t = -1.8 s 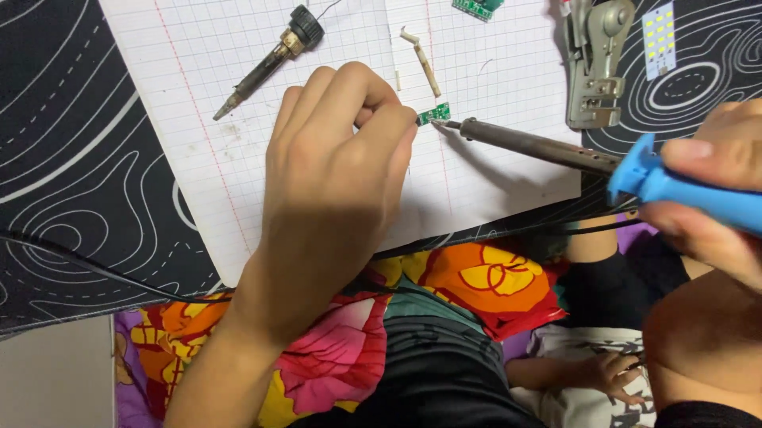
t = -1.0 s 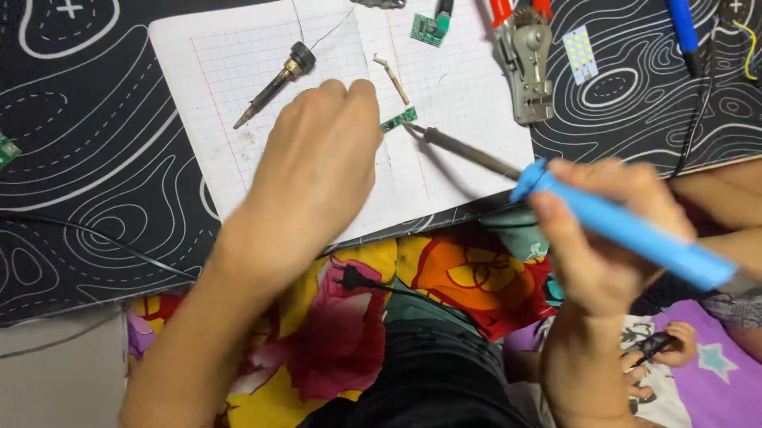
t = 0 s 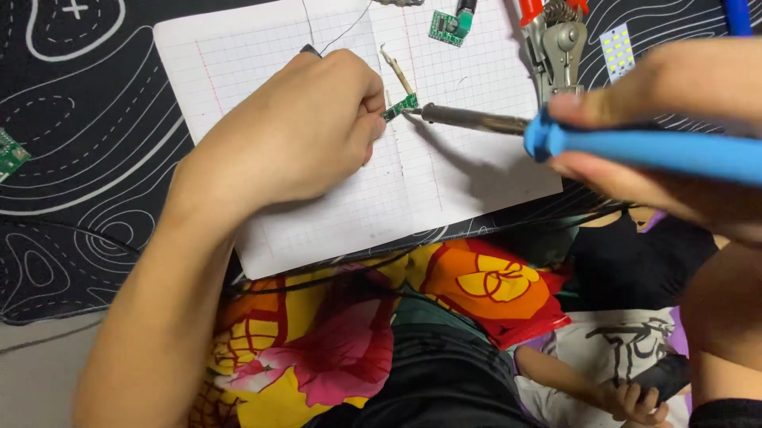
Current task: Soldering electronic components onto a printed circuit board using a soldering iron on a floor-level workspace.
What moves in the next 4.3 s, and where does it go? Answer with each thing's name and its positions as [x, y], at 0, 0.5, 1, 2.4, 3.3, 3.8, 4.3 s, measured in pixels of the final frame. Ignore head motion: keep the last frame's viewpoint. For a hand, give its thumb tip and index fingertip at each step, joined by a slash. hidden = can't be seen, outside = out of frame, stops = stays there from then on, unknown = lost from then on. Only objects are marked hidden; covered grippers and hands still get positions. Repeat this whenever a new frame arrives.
blue-handled soldering iron: [542, 133] [546, 188] [559, 182] [612, 210] [663, 219] [641, 239] [548, 253]
long narrow green circuit board: [394, 111] [392, 106] [394, 106] [419, 96] [463, 106] [454, 116] [452, 132]
left hand: [365, 124]/[364, 141] [369, 120]/[358, 141] [366, 119]/[361, 149] [400, 114]/[401, 113] [401, 125]/[407, 121] [418, 130]/[428, 124] [437, 140]/[433, 149]
right hand: [562, 164]/[575, 131] [575, 180]/[584, 209] [559, 201]/[573, 170] [655, 233]/[628, 207] [693, 251]/[656, 257] [671, 265]/[648, 243] [554, 279]/[574, 245]

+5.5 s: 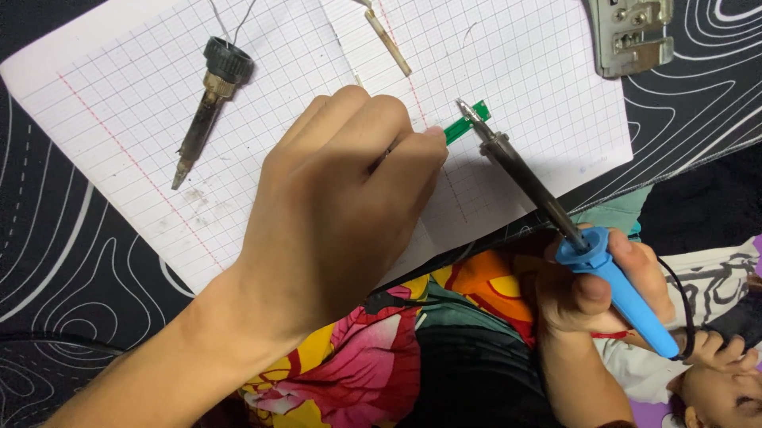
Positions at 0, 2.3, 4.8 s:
blue-handled soldering iron: [583, 248] [642, 248] outside
long narrow green circuit board: [454, 131] [452, 124] [432, 145]
left hand: [429, 150]/[428, 161] [440, 145]/[438, 152] [423, 160]/[408, 173]
right hand: [594, 289]/[613, 233] [646, 307]/[629, 250] outside

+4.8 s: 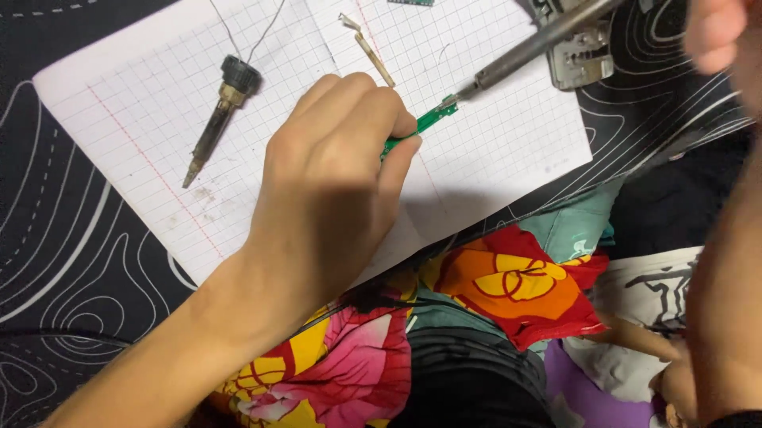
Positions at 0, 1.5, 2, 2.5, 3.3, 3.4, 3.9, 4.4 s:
blue-handled soldering iron: [583, 14] [640, 10] outside outside [686, 166] [687, 165] [693, 162] [685, 132]
long narrow green circuit board: [420, 125] [418, 123] [431, 124] [417, 112] [444, 125] stops
left hand: [413, 141]/[402, 145] [414, 137]/[408, 138] [421, 141]/[416, 143] [435, 120]/[422, 116] [430, 142]/[427, 156] [430, 141]/[425, 156] [431, 143]/[428, 151] [424, 143]/[424, 149]
right hand: [760, 13]/[690, 27] [687, 1]/[670, 34] outside outside [753, 184]/[709, 135] [750, 184]/[711, 134] [740, 168]/[721, 133] [752, 138]/[710, 101]

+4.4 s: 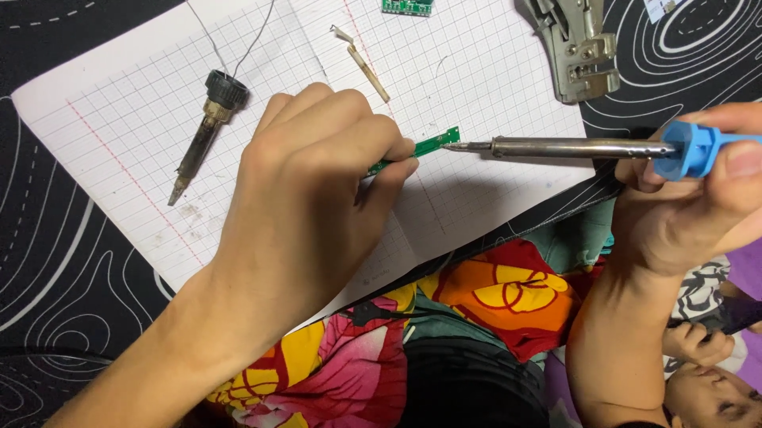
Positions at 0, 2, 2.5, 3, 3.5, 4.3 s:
blue-handled soldering iron: [681, 150] [680, 94] [634, 81] [586, 71] [528, 59] [460, 136]
long narrow green circuit board: [419, 149] [419, 145] [424, 149] [398, 149] [391, 176] [375, 235]
left hand: [404, 165]/[401, 173] [382, 142]/[352, 193] [362, 143]/[362, 157] [385, 191]/[379, 148] [396, 145]/[414, 106] unknown
right hand: [749, 158]/[708, 117] [721, 115]/[702, 41] [689, 76]/[684, 10] unknown

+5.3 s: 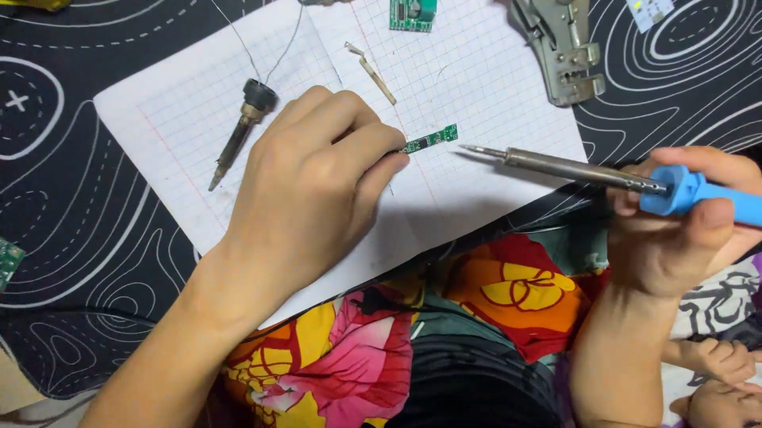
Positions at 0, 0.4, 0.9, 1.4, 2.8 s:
blue-handled soldering iron: [667, 190] [641, 236] [605, 227] [593, 230] [591, 236]
long narrow green circuit board: [412, 146] [424, 136] [429, 129] [431, 133] [408, 121]
left hand: [398, 153]/[397, 153] [416, 154]/[414, 156] [424, 154]/[430, 154] [430, 159]/[431, 164] [397, 144]/[399, 149]
right hand: [723, 205]/[681, 151] [664, 272]/[665, 208] [611, 273]/[627, 196] [598, 275]/[623, 210] [601, 280]/[597, 216]

